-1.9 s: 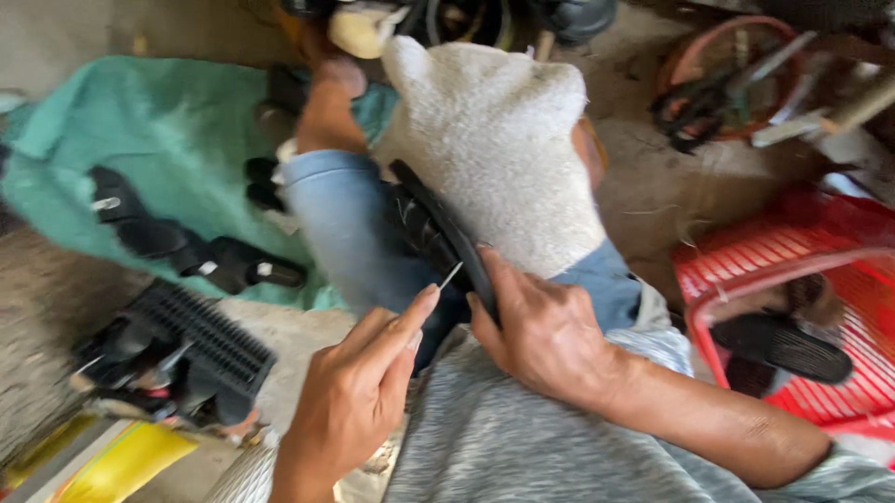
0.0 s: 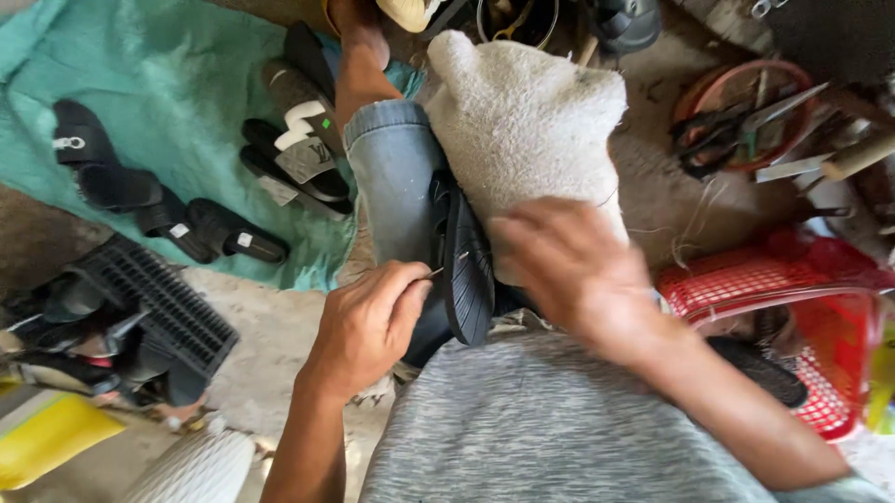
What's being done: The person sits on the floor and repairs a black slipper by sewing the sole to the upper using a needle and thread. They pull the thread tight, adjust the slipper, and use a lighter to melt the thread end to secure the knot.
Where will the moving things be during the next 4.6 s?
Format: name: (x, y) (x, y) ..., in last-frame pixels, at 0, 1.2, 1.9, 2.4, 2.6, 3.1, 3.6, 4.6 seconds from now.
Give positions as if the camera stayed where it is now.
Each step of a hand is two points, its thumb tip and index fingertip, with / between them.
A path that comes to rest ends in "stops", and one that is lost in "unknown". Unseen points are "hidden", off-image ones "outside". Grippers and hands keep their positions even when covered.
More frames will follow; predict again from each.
black strapped slipper: (463, 260) (441, 255) (446, 267) (446, 267) (446, 267) (448, 253) (445, 261) (487, 243)
wooden-handled sewing awl: (432, 272) (437, 272) (402, 311) (407, 319) (408, 309) (453, 316) (450, 321) (478, 270)
thin dark sewing thread: hidden (509, 213) (530, 229) (511, 267) (505, 280) hidden hidden (491, 232)
left hand: (424, 285)/(426, 274) (441, 286)/(433, 278) (436, 315)/(394, 331) (419, 327)/(402, 341) (397, 322)/(410, 343) (440, 288)/(447, 279) (442, 298)/(430, 340) (479, 250)/(485, 251)
right hand: (541, 246)/(511, 225) (491, 265)/(474, 253) (479, 275)/(462, 256) (556, 322)/(533, 328) (580, 313)/(568, 318) (502, 340)/(471, 258) (467, 351)/(471, 252) (502, 332)/(531, 214)

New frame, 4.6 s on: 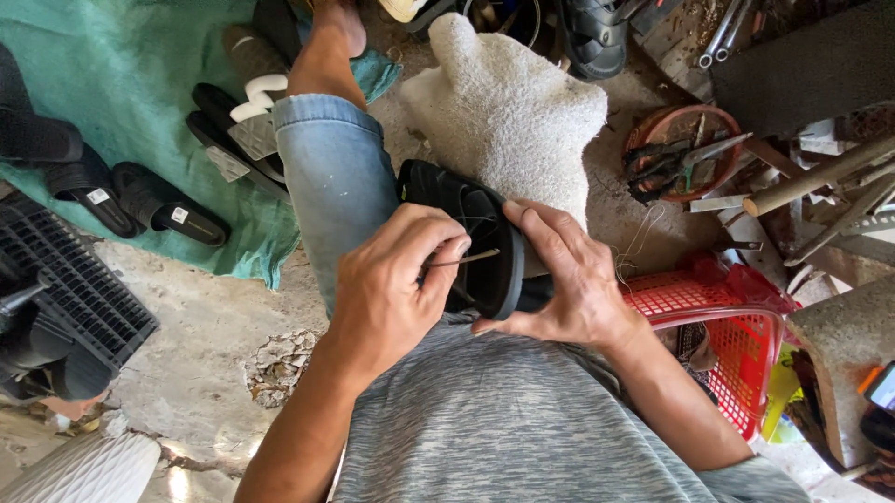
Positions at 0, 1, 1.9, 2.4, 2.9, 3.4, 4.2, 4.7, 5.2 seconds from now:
black strapped slipper: (468, 235) (479, 230) (478, 228) (479, 228) (485, 234) (473, 237) (503, 230) (512, 225) (513, 226)
wooden-handled sewing awl: (459, 260) (459, 304) (476, 300) (486, 297) (490, 337) (515, 355) (528, 257) (568, 226) (566, 225)
thin dark sewing thread: (475, 224) (565, 229) (514, 237) (487, 241) (508, 242) (509, 256) (510, 278) (510, 278) hidden
left hand: (462, 241)/(467, 242) (506, 284)/(512, 271) (511, 294)/(517, 300) (510, 277)/(521, 279) (518, 300)/(526, 294) (530, 319)/(544, 307) (514, 284)/(544, 247) (540, 264)/(562, 219) (540, 268)/(557, 224)
right hand: (473, 325)/(514, 211) (700, 225)/(685, 239) (528, 296)/(537, 236) (531, 295)/(558, 269) (541, 287)/(544, 305) (538, 276)/(537, 303) (567, 261)/(558, 300) (575, 252)/(572, 293) (573, 254)/(581, 278)

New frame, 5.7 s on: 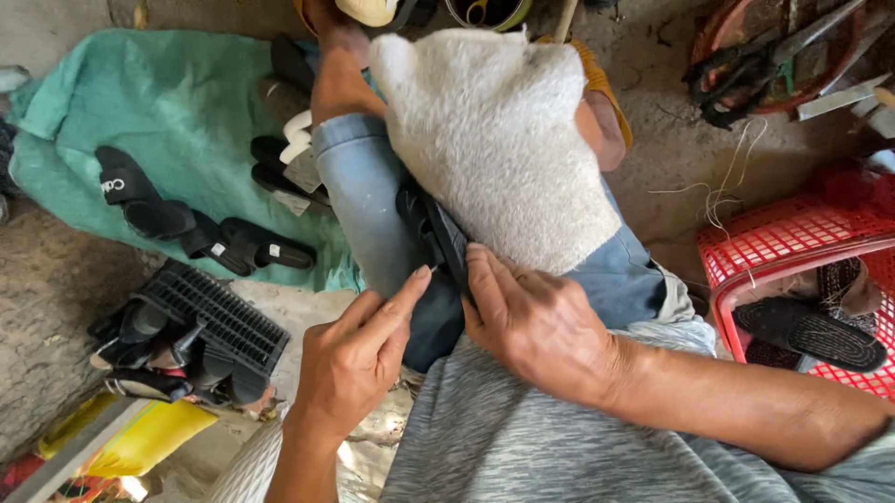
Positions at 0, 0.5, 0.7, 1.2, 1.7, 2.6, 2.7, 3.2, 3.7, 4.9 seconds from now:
black strapped slipper: (436, 235) (436, 224) (434, 220) (433, 219) (438, 215) (433, 221) (432, 223) (424, 275) (418, 275) (420, 259)
wooden-handled sewing awl: (431, 271) (443, 245) (442, 242) (445, 239) (449, 239) (442, 236) (437, 242) (412, 271) (389, 298) (414, 287)
left hand: (400, 310)/(426, 274) (403, 277)/(438, 247) (403, 280)/(438, 244) (412, 272)/(441, 240) (421, 278)/(444, 236) (419, 256)/(445, 233) (410, 262)/(437, 239) (380, 298)/(391, 286) (384, 300)/(390, 292) (409, 292)/(406, 295)
right hand: (464, 295)/(471, 250) (465, 279)/(477, 235) (462, 278)/(476, 234) (461, 275)/(478, 227) (468, 272)/(481, 229) (468, 280)/(473, 236) (461, 292)/(464, 245) (519, 299)/(518, 270) (459, 289)/(440, 265) (437, 274)/(421, 268)

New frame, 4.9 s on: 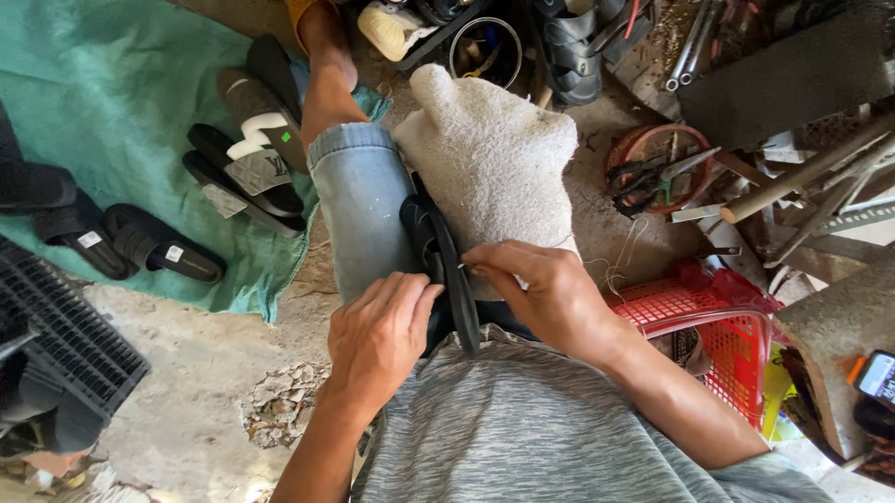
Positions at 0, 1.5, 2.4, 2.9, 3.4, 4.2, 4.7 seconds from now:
black strapped slipper: (442, 260) (445, 273) (490, 258) stops
wooden-handled sewing awl: (442, 282) (414, 319) (483, 297) (526, 306) (545, 278) (474, 282) (560, 319)
thin dark sewing thread: (538, 246) hidden (558, 245) (564, 242) (577, 241) (584, 242) (590, 241)
left hand: (439, 286)/(428, 291) (410, 322)/(403, 342) (512, 297)/(500, 305) (538, 285)/(536, 282) (542, 261)/(534, 261) (493, 269)/(497, 258) (554, 292)/(558, 285)
right hand: (483, 267)/(467, 260) (560, 304)/(560, 271) (558, 300)/(578, 240) (567, 292)/(577, 240) (565, 295)/(574, 245) (570, 294)/(575, 252) (571, 294)/(577, 254)

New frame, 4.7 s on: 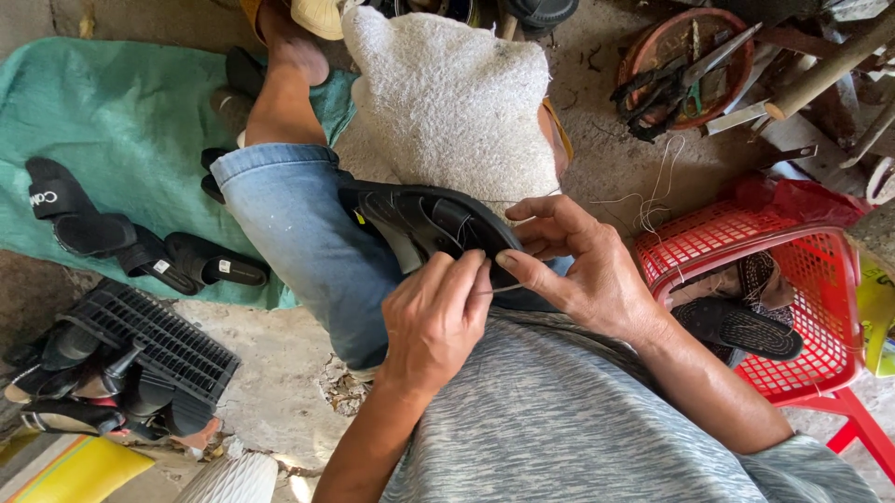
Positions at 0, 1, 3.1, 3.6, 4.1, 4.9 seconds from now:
black strapped slipper: (434, 231) (438, 236) hidden hidden hidden (386, 273)
wooden-handled sewing awl: (492, 291) (404, 265) hidden hidden hidden (360, 323)
left hand: (484, 263)/(486, 254) (444, 250)/(439, 255) (519, 204)/(524, 174) (550, 197)/(555, 169) (428, 316)/(420, 291) (389, 327)/(394, 299)
right hand: (506, 260)/(511, 214) (485, 232)/(483, 215) unknown

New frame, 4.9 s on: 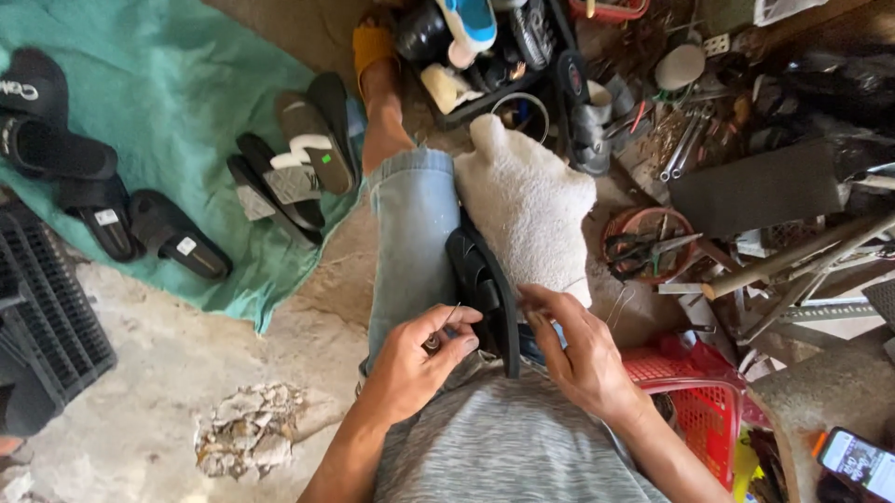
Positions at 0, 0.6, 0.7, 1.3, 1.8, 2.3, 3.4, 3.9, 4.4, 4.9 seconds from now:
black strapped slipper: (485, 293) (498, 290) (498, 287) (504, 283) (507, 272) (515, 274) (537, 399) (590, 368) (572, 350) (565, 333)
wooden-handled sewing awl: (441, 330) (482, 320) (486, 319) (503, 318) (517, 310) (531, 301) hidden hidden hidden hidden
left hand: (473, 340)/(479, 318) (504, 321)/(516, 319) (506, 322)/(519, 323) (523, 321)/(532, 323) (539, 305)/(547, 303) (551, 312)/(560, 312) (605, 453)/(608, 451) (658, 413)/(659, 412) (640, 380)/(638, 378) (616, 348)/(616, 351)
right hand: (538, 321)/(524, 293) (597, 293)/(584, 285) (586, 291)/(583, 277) (594, 320)/(590, 320) (577, 307)/(561, 303) (572, 314)/(578, 315) (634, 431)/(638, 416) (669, 396)/(672, 391) (646, 358)/(646, 351) (653, 341)/(656, 334)

